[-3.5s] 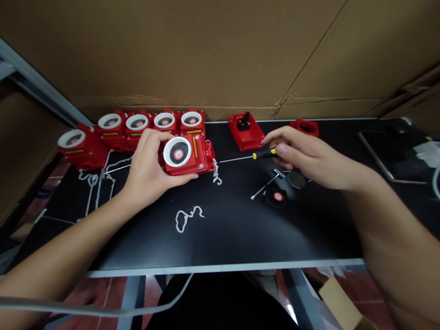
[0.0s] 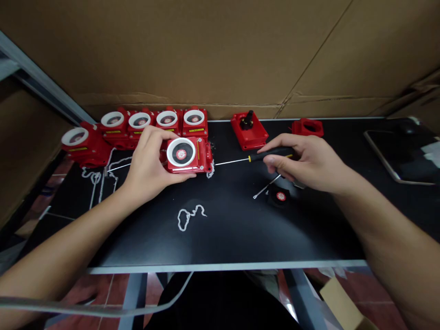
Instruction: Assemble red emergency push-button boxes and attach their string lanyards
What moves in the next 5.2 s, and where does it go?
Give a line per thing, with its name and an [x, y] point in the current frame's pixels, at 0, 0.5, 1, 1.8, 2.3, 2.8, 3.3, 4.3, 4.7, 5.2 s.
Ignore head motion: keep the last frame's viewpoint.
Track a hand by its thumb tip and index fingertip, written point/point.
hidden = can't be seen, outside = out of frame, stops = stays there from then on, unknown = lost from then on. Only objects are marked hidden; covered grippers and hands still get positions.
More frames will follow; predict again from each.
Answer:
red push-button box with white ring: [187, 156] [183, 153] [173, 160] stops
black and yellow screwdriver: [251, 159] [255, 154] [216, 201] stops
small T-shaped metal hammer: [269, 184] [269, 184] [269, 184] [270, 181] [283, 169] [259, 162] [252, 169] [250, 172] [247, 164] [230, 180]
white string lanyard: [211, 170] [209, 170] [210, 173] [193, 166] [197, 175] [200, 177] [201, 188] [196, 185] [198, 186] [200, 188]
left hand: [196, 175]/[178, 142] [186, 171]/[173, 142] [199, 178]/[213, 171] [189, 166]/[189, 164] [196, 178]/[194, 175] [216, 217]/[218, 224] [226, 245]/[231, 255] [224, 232]/[234, 237] [217, 208]/[222, 211] [216, 193]/[207, 190]
right hand: [257, 158]/[260, 159] [262, 150]/[263, 153] [271, 145]/[271, 150] [278, 175]/[277, 178] [297, 165]/[290, 168] [277, 157]/[274, 158] [269, 161]/[267, 165] [269, 165]/[264, 167] [260, 171]/[264, 175] [237, 183]/[231, 192]

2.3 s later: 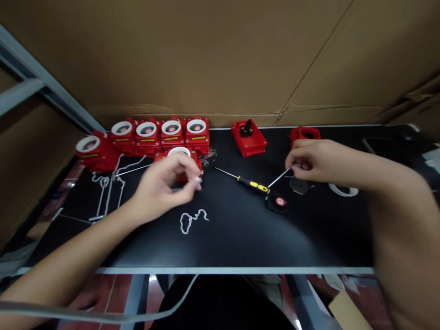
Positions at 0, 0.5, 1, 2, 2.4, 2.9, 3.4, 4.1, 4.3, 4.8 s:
small T-shaped metal hammer: [281, 175] [257, 168] [251, 174] [250, 177] [246, 170] [229, 185] [225, 199] [242, 200] [244, 199] [237, 204]
white string lanyard: [199, 180] [202, 182] [202, 192] [197, 189] [199, 190] [202, 192] [207, 199] [225, 211] [227, 210] [213, 213]
left hand: [198, 183]/[196, 180] [216, 221]/[218, 227] [225, 247]/[230, 256] [224, 234]/[233, 239] [218, 211]/[222, 215] [217, 197]/[208, 194] [216, 205]/[215, 201] [224, 217]/[219, 210] [223, 213]/[219, 208] [224, 216]/[227, 211]
right hand: [295, 171]/[289, 174] [275, 164]/[272, 164] [268, 167]/[266, 171] [268, 171]/[264, 173] [259, 176]/[264, 180] [236, 187]/[231, 196] [234, 204]/[231, 218] [230, 210]/[233, 213] [231, 209]/[235, 213] [227, 214]/[228, 217]

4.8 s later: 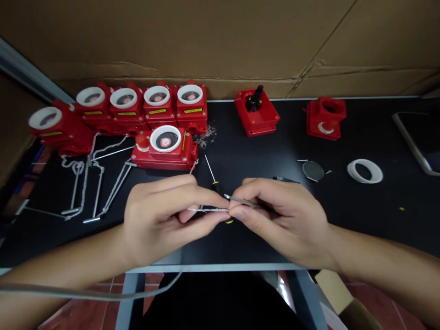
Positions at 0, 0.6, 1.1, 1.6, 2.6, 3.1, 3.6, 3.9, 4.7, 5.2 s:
small T-shaped metal hammer: [245, 203] [235, 204] [229, 209] [226, 213] [218, 198] [217, 199] [215, 204] [216, 206] [224, 194] [226, 187]
white string lanyard: [210, 210] [187, 203] [180, 209] [215, 207] [208, 192] [207, 186] [207, 187] [207, 187] [202, 189] [213, 189]
left hand: [225, 213]/[228, 208] [210, 200]/[212, 201] [209, 208]/[215, 207] [212, 213]/[214, 211] [204, 191]/[202, 195] [198, 198]/[201, 199] unknown
right hand: [229, 211]/[230, 215] [242, 205]/[232, 223] [236, 215]/[225, 223] [232, 221]/[221, 222] [225, 207]/[220, 207] [226, 207]/[223, 211] [226, 211]/[224, 214] [225, 212]/[221, 213] [233, 199]/[231, 205] [237, 193]/[224, 193]

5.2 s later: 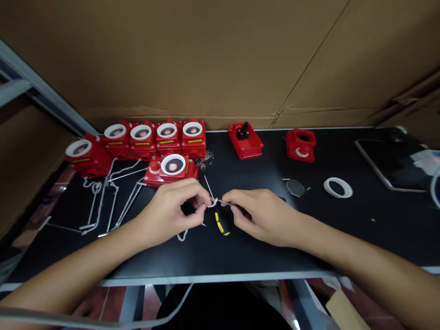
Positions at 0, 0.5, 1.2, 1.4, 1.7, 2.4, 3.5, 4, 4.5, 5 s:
small T-shaped metal hammer: [224, 203] [221, 209] [220, 207] [215, 208] [207, 201] [212, 196] [209, 204] [207, 199] [214, 200] [213, 201]
white string lanyard: [213, 204] [219, 204] [232, 206] [229, 204] [223, 202] hidden [217, 205] [219, 203] stops
left hand: [202, 205]/[208, 208] [211, 214]/[213, 219] [216, 212]/[214, 212] [214, 212]/[218, 206] [208, 201]/[213, 203] [213, 201]/[213, 207] [217, 211]/[216, 213] [212, 203]/[211, 210] [213, 200]/[212, 211] [212, 200]/[211, 205]
right hand: [233, 207]/[223, 208] [224, 213]/[217, 203] [226, 206]/[223, 210] [225, 203]/[223, 210] [223, 204]/[215, 205] [223, 204]/[214, 202] [218, 211]/[220, 207] [217, 209]/[231, 193] [220, 206]/[218, 206] [221, 204]/[221, 203]

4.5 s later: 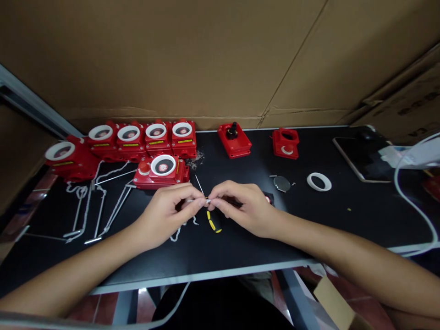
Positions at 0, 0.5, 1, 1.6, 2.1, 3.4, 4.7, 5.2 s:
small T-shaped metal hammer: [205, 199] [204, 200] [201, 202] [217, 204] [216, 204] [221, 203] [234, 224] hidden
left hand: [204, 200]/[203, 211] [203, 200]/[203, 205] [208, 207]/[207, 210] [206, 203]/[208, 199] [207, 207]/[210, 208] [212, 207]/[213, 206] [218, 216]/[209, 211] [220, 207]/[208, 206]
right hand: [211, 205]/[210, 205] [212, 202]/[212, 202] [210, 208]/[213, 209] [211, 210]/[211, 209] [211, 208]/[213, 208] [214, 208]/[218, 205] [203, 211]/[213, 203] [213, 204]/[213, 203]

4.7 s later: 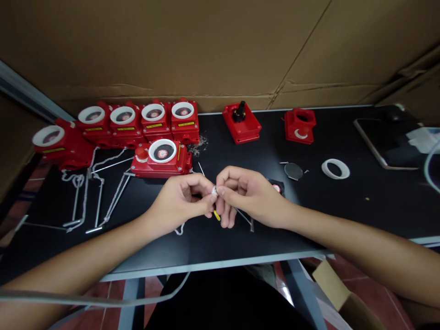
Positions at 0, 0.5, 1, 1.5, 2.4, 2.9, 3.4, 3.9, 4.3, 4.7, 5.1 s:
red push-button box with white ring: [160, 159] [160, 159] [160, 159] [160, 159] [160, 159] [160, 159] [171, 173] [196, 173] [221, 138] [204, 128] [185, 137]
small T-shaped metal hammer: [241, 214] hidden hidden hidden [205, 177] hidden hidden hidden hidden hidden [215, 153]
white string lanyard: [214, 191] [211, 186] [215, 190] [211, 191] [214, 192] [216, 153] [204, 179] [229, 184] [236, 153] [209, 137] hidden
left hand: [223, 206]/[213, 201] [226, 197]/[212, 195] [224, 199]/[212, 198] [221, 194]/[207, 190] [202, 185]/[193, 189] [151, 156]/[148, 148] [152, 177]/[165, 155] [187, 179]/[189, 138] [148, 148]/[152, 145] [111, 141]/[129, 143] [109, 169]/[114, 166]
right hand: [206, 202]/[217, 193] [218, 193]/[217, 193] [221, 196]/[222, 198] [221, 197]/[220, 199] [227, 200]/[227, 201] [242, 153]/[240, 140] [214, 156]/[201, 160] [221, 190]/[209, 173] [240, 138]/[240, 137] [209, 126]/[207, 124] [184, 119]/[178, 122]

